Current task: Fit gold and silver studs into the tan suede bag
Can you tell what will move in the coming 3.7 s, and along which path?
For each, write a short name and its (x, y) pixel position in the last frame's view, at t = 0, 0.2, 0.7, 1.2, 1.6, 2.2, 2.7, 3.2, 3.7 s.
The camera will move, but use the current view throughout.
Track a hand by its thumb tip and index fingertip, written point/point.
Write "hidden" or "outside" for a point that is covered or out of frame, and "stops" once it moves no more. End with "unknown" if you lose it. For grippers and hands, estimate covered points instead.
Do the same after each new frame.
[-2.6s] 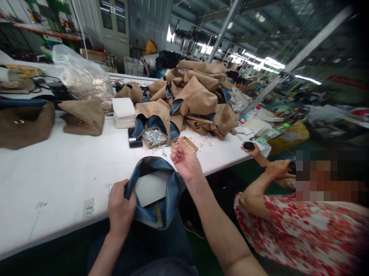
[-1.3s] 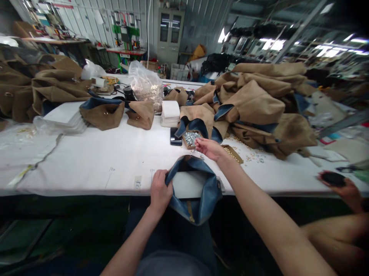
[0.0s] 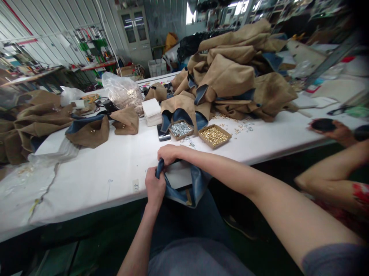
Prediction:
tan suede bag with blue lining: (183, 182) (184, 185) (187, 189) (180, 186) (181, 183) (187, 183) (187, 182) (191, 187) (198, 189)
left hand: (160, 171)/(162, 171) (161, 171)/(161, 171) (165, 173)/(163, 171) (166, 180)/(163, 171) (185, 201)/(176, 170) (178, 198)/(185, 176) (181, 198)/(190, 175) (179, 200)/(193, 184) (184, 207)/(196, 179)
right hand: (166, 166)/(163, 164) (167, 167)/(163, 164) (167, 168)/(161, 169) (168, 170)/(168, 171) (191, 170)/(182, 167) (197, 175)/(184, 167) (206, 177)/(193, 172) (206, 183)/(194, 176) (209, 186)/(200, 178)

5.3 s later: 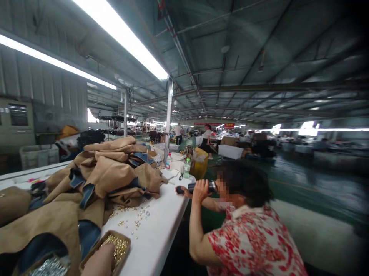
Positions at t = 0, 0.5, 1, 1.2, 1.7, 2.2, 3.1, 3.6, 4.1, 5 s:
left hand: (115, 260)/(114, 258) (105, 258)/(112, 258) outside outside outside unknown

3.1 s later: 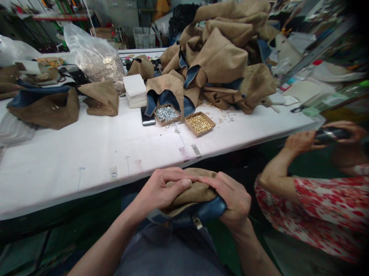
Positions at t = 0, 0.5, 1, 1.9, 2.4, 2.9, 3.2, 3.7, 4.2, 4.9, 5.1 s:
tan suede bag with blue lining: (189, 199) (192, 196) (190, 198) (185, 202) (187, 204) (182, 206) (183, 207) (183, 204) (185, 205) (193, 196) (191, 202)
small gold stud: hidden hidden (196, 180) (192, 183) (194, 184) (187, 185) (186, 184) (186, 182) (189, 183) (189, 178) (185, 178)
left hand: (196, 183)/(202, 182) (195, 179)/(202, 178) (199, 182)/(196, 182) (193, 185)/(188, 184) (194, 183)/(188, 188) (188, 187)/(189, 187) (187, 185)/(189, 183) (187, 181)/(187, 181) (191, 184)/(189, 184) (188, 195)/(198, 187) (183, 193)/(195, 185)
right hand: (208, 186)/(200, 181) (210, 185)/(203, 179) (209, 188)/(200, 181) (205, 191)/(194, 185) (206, 190)/(195, 185) (202, 187)/(191, 184) (201, 185)/(192, 183) (203, 183)/(191, 180) (203, 184)/(192, 181) (206, 176)/(195, 176) (203, 176)/(193, 175)

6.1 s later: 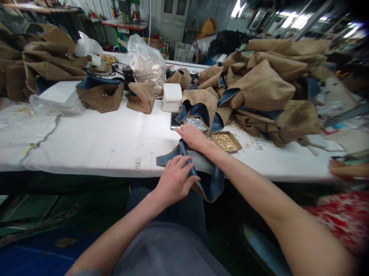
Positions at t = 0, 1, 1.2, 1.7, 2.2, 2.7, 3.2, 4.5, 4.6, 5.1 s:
tan suede bag with blue lining: (196, 170) (200, 161) (202, 162) (201, 163) (200, 162) (199, 162) stops
small silver stud: hidden hidden hidden hidden (190, 154) (186, 154) (183, 157) hidden hidden hidden
left hand: (197, 177)/(196, 166) (176, 166)/(181, 169) (186, 168)/(182, 169) (190, 170)/(182, 173) (190, 173)/(180, 174) (192, 175)/(180, 173) (189, 172)/(178, 171) (183, 168)/(179, 170) stops
right hand: (183, 135)/(174, 130) (181, 160)/(181, 157) (182, 161)/(182, 159) (187, 159)/(188, 156) (186, 156)/(188, 155) (184, 153)/(185, 156) (185, 158)/(184, 158) (180, 165)/(179, 162) stops

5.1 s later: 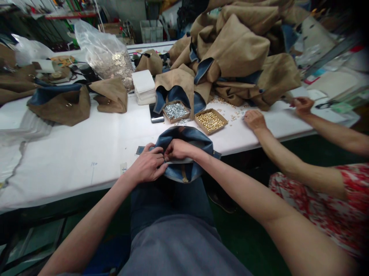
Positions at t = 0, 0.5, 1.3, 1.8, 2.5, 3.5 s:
tan suede bag with blue lining: (183, 154) (182, 155) (180, 155) (181, 156) (181, 166) (201, 192)
left hand: (168, 164)/(163, 167) (162, 158)/(162, 164) (153, 147)/(153, 143) (157, 149)/(154, 157) (159, 160)/(159, 163) (200, 200)/(206, 171)
right hand: (166, 159)/(165, 158) (168, 157)/(169, 154) (161, 146)/(159, 143) (159, 151)/(156, 150) (162, 152)/(162, 155) (221, 163)/(209, 155)

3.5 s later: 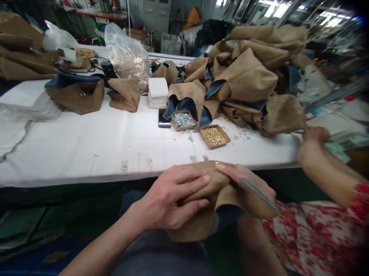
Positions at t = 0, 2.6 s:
tan suede bag with blue lining: (208, 199) (254, 217)
small gold stud: (217, 163) (270, 184)
left hand: (205, 206)/(218, 180) (221, 134)/(217, 138)
right hand: (228, 176)/(219, 166) (288, 209)/(268, 196)

